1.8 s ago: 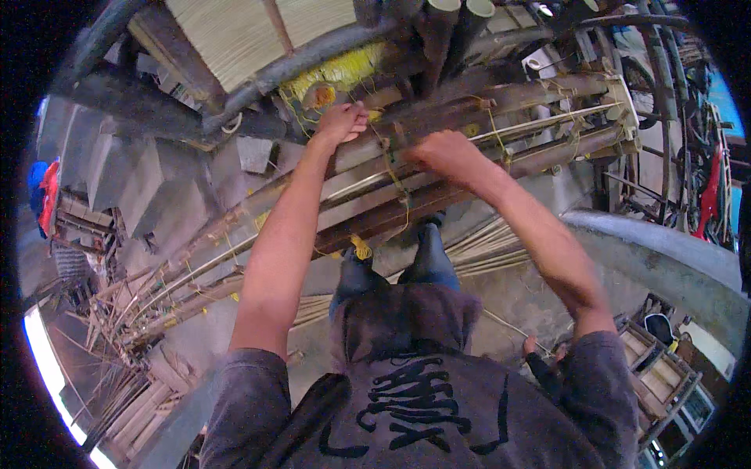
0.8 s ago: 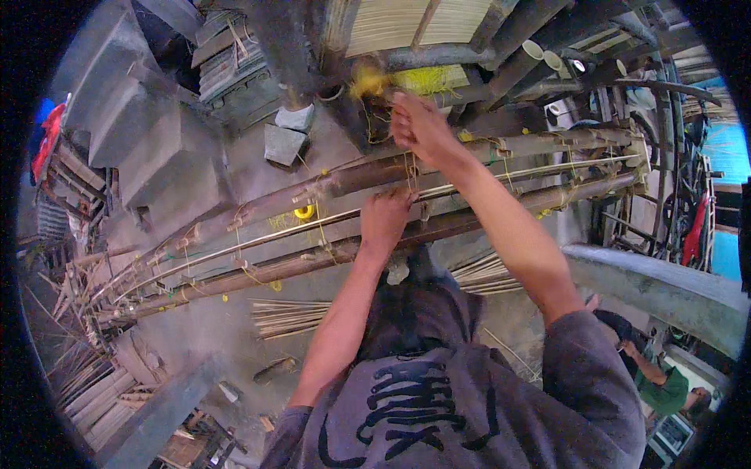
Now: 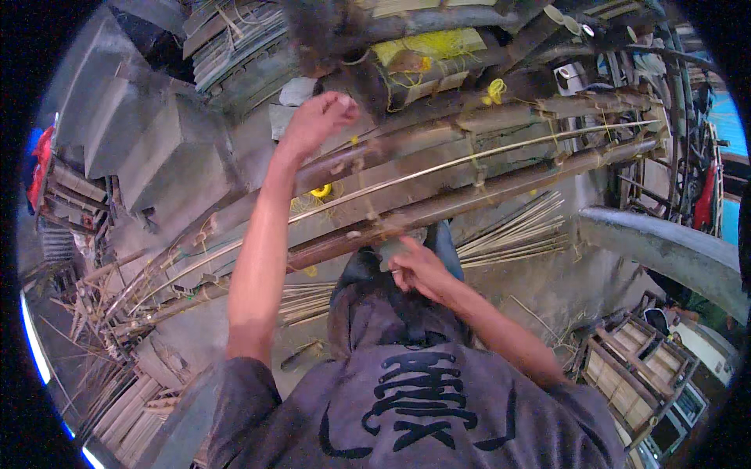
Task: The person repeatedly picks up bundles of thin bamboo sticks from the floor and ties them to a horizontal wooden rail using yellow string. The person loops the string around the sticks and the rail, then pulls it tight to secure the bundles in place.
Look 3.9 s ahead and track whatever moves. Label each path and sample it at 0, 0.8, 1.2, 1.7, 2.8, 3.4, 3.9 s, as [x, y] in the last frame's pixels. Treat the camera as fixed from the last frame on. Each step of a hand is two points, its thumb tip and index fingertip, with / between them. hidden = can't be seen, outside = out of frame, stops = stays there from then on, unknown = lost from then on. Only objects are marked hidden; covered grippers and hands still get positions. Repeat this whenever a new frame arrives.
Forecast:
yellow string bundle: hidden [296, 101] [363, 117] [307, 311] [340, 143] stops
yellow string bundle: hidden [327, 247] [350, 271] hidden hidden hidden hidden
yellow string bundle: hidden hidden hidden hidden [281, 148] [240, 302] [224, 203]
left hand: [354, 100]/[359, 109] [361, 199]/[358, 200] [348, 104]/[349, 129] [263, 212]/[268, 201] [270, 159]/[278, 166] [192, 241]/[197, 231] [224, 252]/[226, 250]
right hand: [400, 263]/[396, 245] [345, 211]/[350, 212] [355, 282]/[359, 276] [289, 291]/[291, 289] [274, 281]/[269, 268] [241, 307]/[240, 296] [207, 189]/[217, 185]

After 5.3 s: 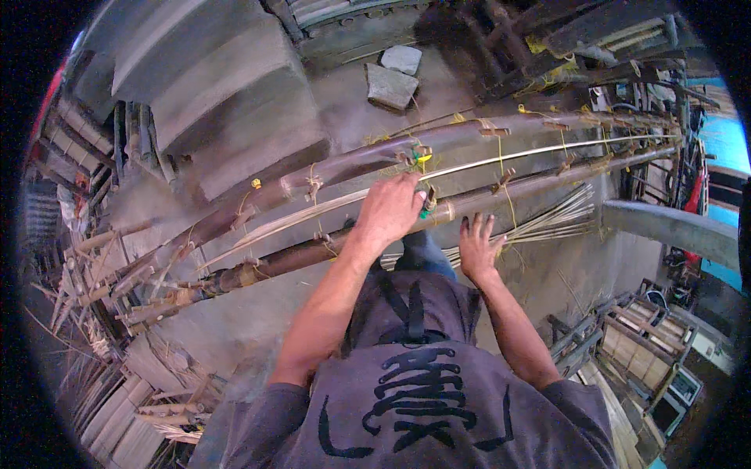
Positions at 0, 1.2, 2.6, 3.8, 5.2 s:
yellow string bundle: [256, 183] [256, 183] [256, 183] [256, 183] [237, 189]
left hand: [422, 192]/[416, 175] [420, 171]/[412, 179] [321, 155]/[316, 139] [314, 135]/[317, 158] [267, 234]/[268, 233]
right hand: [462, 240]/[461, 216] [396, 260]/[399, 256] [371, 293]/[365, 279] [313, 291]/[318, 288] [243, 164]/[260, 165]

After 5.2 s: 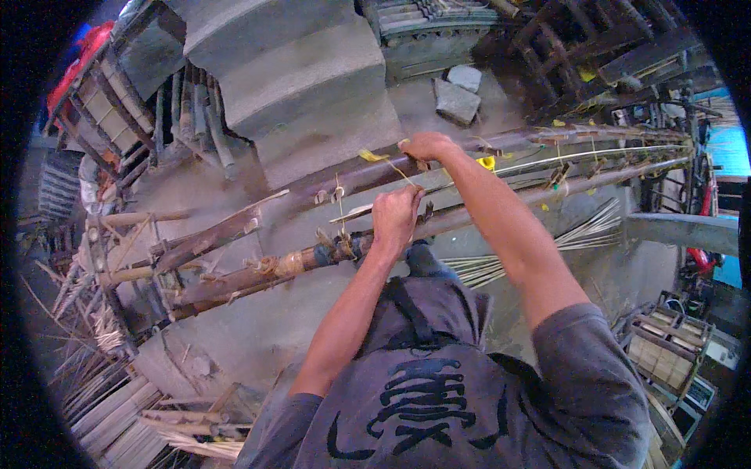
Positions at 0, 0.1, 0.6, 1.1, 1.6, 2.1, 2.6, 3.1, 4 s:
yellow string bundle: [372, 156] [401, 146] [350, 222] [417, 135] hidden hidden hidden hidden hidden
yellow string bundle: hidden hidden hidden hidden [365, 301] [295, 179] [320, 129] hidden hidden
left hand: [421, 194]/[417, 195] [416, 193]/[412, 195] [398, 202]/[397, 198] [400, 122]/[392, 136] [334, 222]/[333, 221] [342, 217]/[343, 217] [303, 147]/[302, 164] [336, 127]/[323, 130] [582, 196]/[582, 179]
right hand: [397, 128]/[408, 134] [397, 123]/[404, 137] [382, 190]/[377, 188] [400, 287]/[394, 269] [356, 267]/[358, 267] [310, 151]/[324, 158] [327, 308]/[330, 309] [477, 331]/[485, 322] [484, 272]/[481, 277]

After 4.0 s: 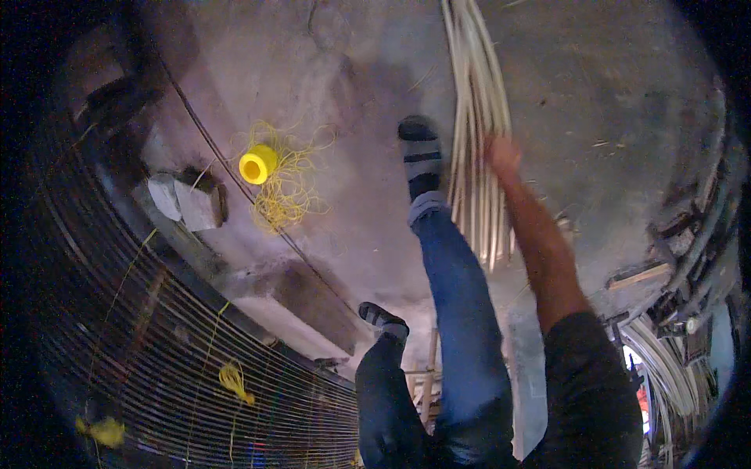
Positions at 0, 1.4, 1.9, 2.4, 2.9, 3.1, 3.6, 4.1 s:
right hand: [484, 141]/[491, 143] [471, 329]/[471, 300] unknown

